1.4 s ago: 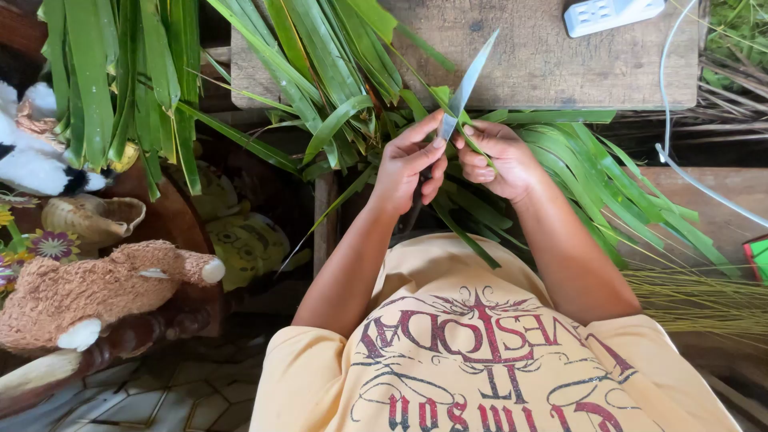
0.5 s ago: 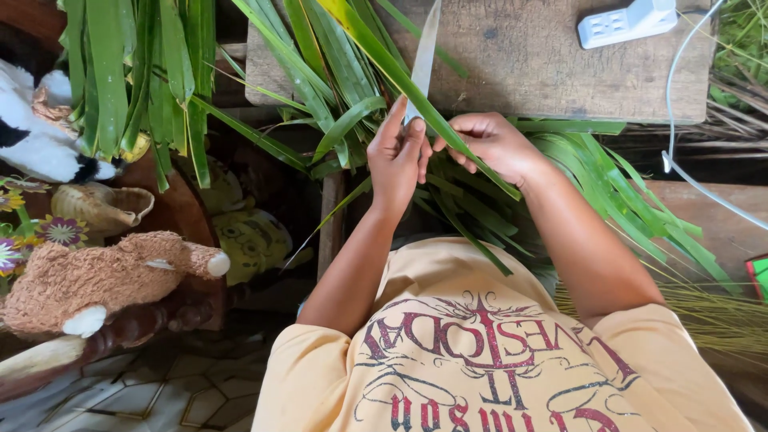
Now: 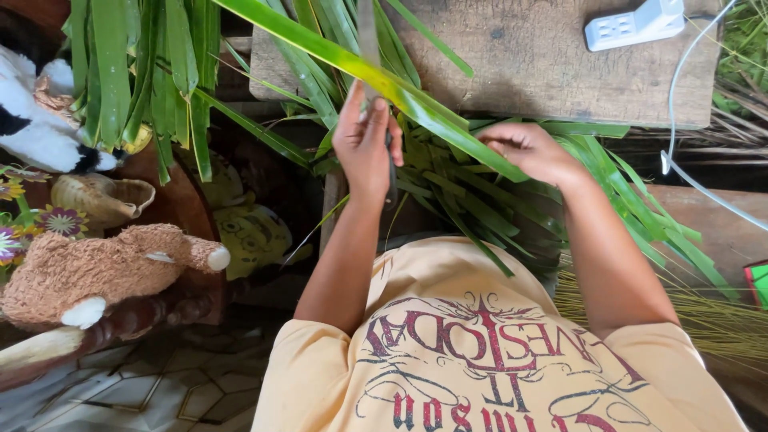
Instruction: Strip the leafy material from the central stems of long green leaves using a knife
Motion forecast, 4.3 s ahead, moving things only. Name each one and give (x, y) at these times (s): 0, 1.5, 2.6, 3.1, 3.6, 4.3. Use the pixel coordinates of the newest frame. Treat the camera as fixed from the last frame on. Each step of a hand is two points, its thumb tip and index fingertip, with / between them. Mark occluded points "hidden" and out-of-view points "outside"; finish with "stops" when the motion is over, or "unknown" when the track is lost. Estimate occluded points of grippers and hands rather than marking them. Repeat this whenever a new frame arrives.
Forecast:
black-handled knife: (376, 90) (361, 103) (383, 101) (372, 101) (384, 94) (361, 119)
long green palm leaf with thin central stem: (354, 66) (329, 82) (342, 73) (355, 86) (361, 84) (371, 105)
left hand: (376, 107)/(360, 78) (363, 112)/(345, 90) (390, 117)/(372, 96) (376, 116)/(359, 93) (387, 127)/(370, 90) (366, 128)/(345, 102)
right hand: (490, 143)/(475, 138) (452, 126)/(451, 123) (405, 104)/(405, 112) (405, 113)/(398, 111) (387, 102)/(409, 117) (374, 104)/(382, 117)

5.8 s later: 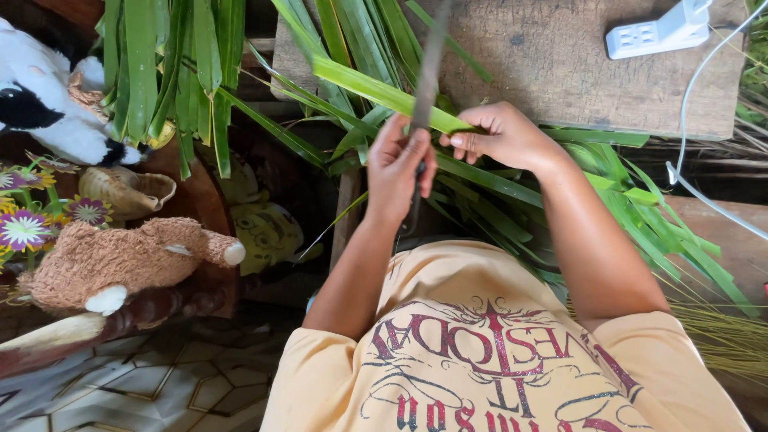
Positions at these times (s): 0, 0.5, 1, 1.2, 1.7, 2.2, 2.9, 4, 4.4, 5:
black-handled knife: (421, 114) (450, 134) (421, 123) (387, 109) (386, 106) (359, 109) (414, 116) (442, 127) (379, 108) (378, 109)
long green palm leaf with thin central stem: (414, 108) (419, 99) (416, 114) (403, 117) (408, 120) (402, 121) (425, 117) (426, 106) stops
left hand: (421, 134)/(419, 107) (451, 145)/(438, 109) (425, 133)/(418, 107) (390, 123)/(387, 101) (389, 126)/(387, 107) (362, 120)/(354, 99) (417, 130)/(408, 99) (443, 137)/(431, 106) (383, 114)/(365, 86) (383, 118)/(361, 90)
right hand: (449, 142)/(450, 147) (454, 118)/(457, 128) (435, 123)/(447, 138) (434, 124)/(436, 134) (442, 125)/(424, 125) (441, 124)/(422, 127) (436, 134)/(429, 118) (453, 121)/(458, 132) (453, 123)/(449, 117) (449, 120)/(442, 114)

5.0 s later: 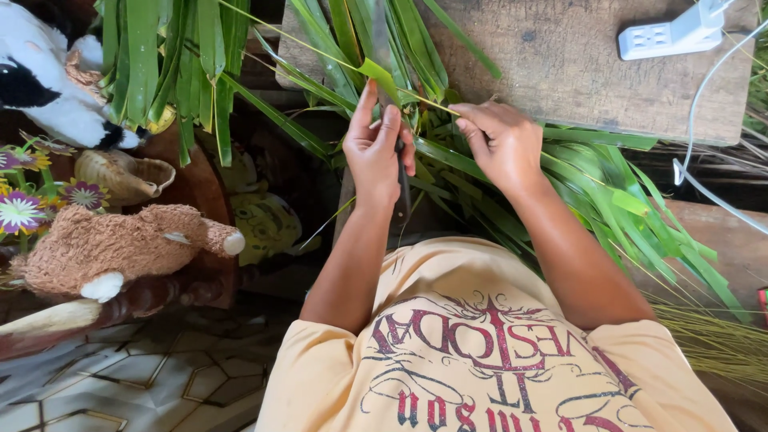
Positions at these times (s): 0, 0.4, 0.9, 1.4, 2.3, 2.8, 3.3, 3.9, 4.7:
black-handled knife: (386, 102) (373, 99) (376, 101) (423, 114) (458, 137) (459, 134) (402, 101) (392, 102) (382, 99)
long green palm leaf with thin central stem: (432, 104) (431, 107) (436, 118) (446, 112) (437, 84) (435, 89) (430, 110) (427, 111) (420, 100)
left hand: (391, 111)/(370, 81) (375, 106)/(352, 79) (377, 107)/(358, 74) (424, 124)/(416, 94) (459, 141)/(451, 107) (460, 138)/(450, 108) (405, 110)/(390, 90) (394, 110)/(380, 86) (388, 105)/(368, 81)
right hand: (459, 116)/(452, 110) (463, 114)/(452, 115) (465, 140)/(456, 123) (483, 149)/(480, 154) (482, 128)/(481, 124) (480, 125)/(484, 137) (486, 130)/(475, 130) (477, 132)/(469, 133) (482, 130)/(469, 122)

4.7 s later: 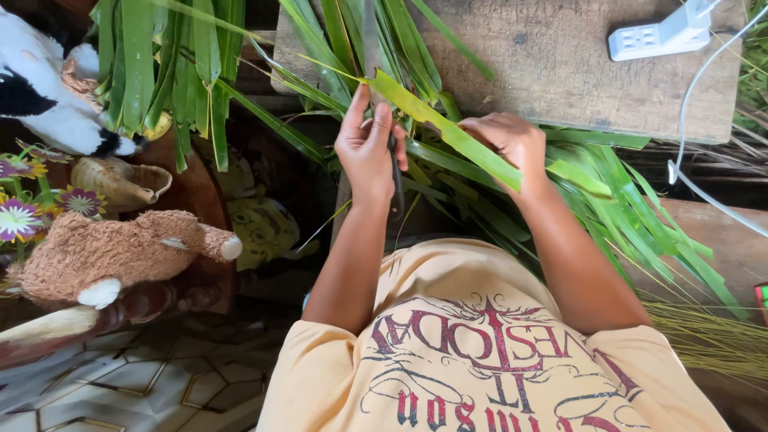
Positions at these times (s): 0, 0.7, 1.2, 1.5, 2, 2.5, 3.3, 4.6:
black-handled knife: (377, 102) (429, 114) (367, 105) (434, 120) (457, 132) (458, 135) (413, 109) (366, 102)
long green palm leaf with thin central stem: (414, 103) (405, 97) (410, 102) (409, 86) (409, 89) (408, 91) (388, 91) (489, 57)
left hand: (383, 108)/(363, 84) (432, 129)/(420, 99) (369, 109)/(348, 83) (439, 129)/(422, 96) (460, 146)/(442, 107) (461, 141)/(450, 106) (417, 120)/(405, 88) (374, 113)/(361, 91)
right hand: (476, 131)/(463, 124) (473, 118)/(467, 115) (493, 129)/(485, 125) (466, 120)/(459, 114) (472, 122)/(471, 120) (473, 125)/(473, 128) (480, 137)/(476, 135) (512, 97)/(505, 99)

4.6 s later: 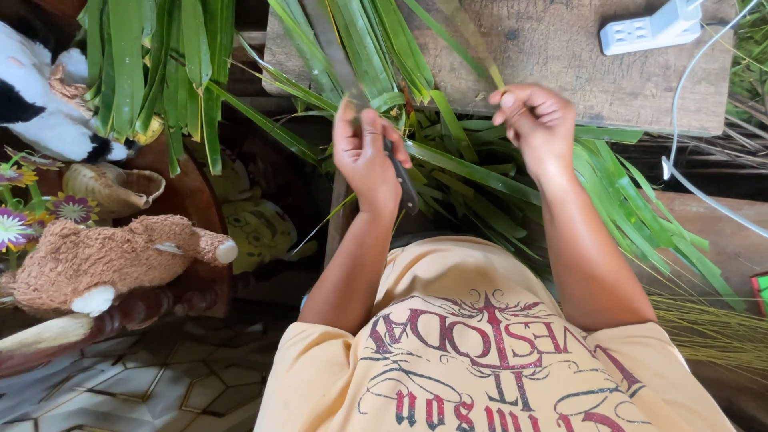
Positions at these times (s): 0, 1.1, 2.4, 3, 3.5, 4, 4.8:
black-handled knife: (358, 102) (464, 120) (443, 101) (438, 93) (424, 91) (434, 105) (482, 132)
long green palm leaf with thin central stem: (480, 54) (560, 107) (589, 148) (587, 169) (598, 166) (619, 157) (597, 174)
left hand: (366, 113)/(352, 91) (464, 135)/(456, 98) (443, 118)/(438, 95) (437, 115)/(390, 66) (425, 116)/(404, 76) (427, 122)/(422, 85) (482, 144)/(480, 105)
right hand: (504, 93)/(497, 95) (584, 108)/(558, 103) (496, 112)/(492, 122) (505, 137)/(481, 121) (511, 133)/(492, 131) (526, 124)/(511, 121) (506, 117)/(502, 131)

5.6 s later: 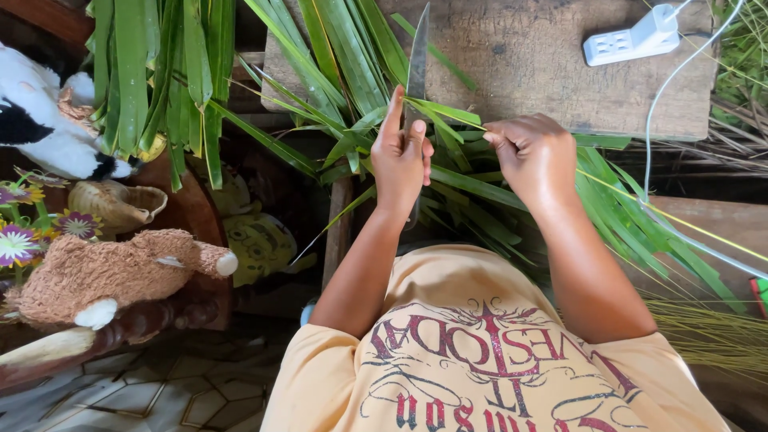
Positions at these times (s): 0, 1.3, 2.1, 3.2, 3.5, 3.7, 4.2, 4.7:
black-handled knife: (414, 114) (439, 105) (544, 121) (696, 215) (697, 220) (688, 222) (658, 206) (547, 146)
long green palm leaf with thin central stem: (588, 176) (629, 165) (705, 179) outside (757, 321) (720, 326) hidden hidden
left hand: (418, 124)/(399, 91) (473, 129)/(460, 110) (568, 153)/(566, 147) (696, 244)/(694, 238) (700, 253)/(695, 241) (690, 252)/(692, 241) (658, 239)/(653, 231) (557, 171)/(553, 168)
right hand: (489, 130)/(486, 134) (583, 142)/(569, 131) (576, 238)/(556, 223) (750, 287)/(741, 272) (737, 303)/(733, 287) (670, 297)/(678, 287) (629, 289)/(650, 308) (557, 187)/(563, 169)

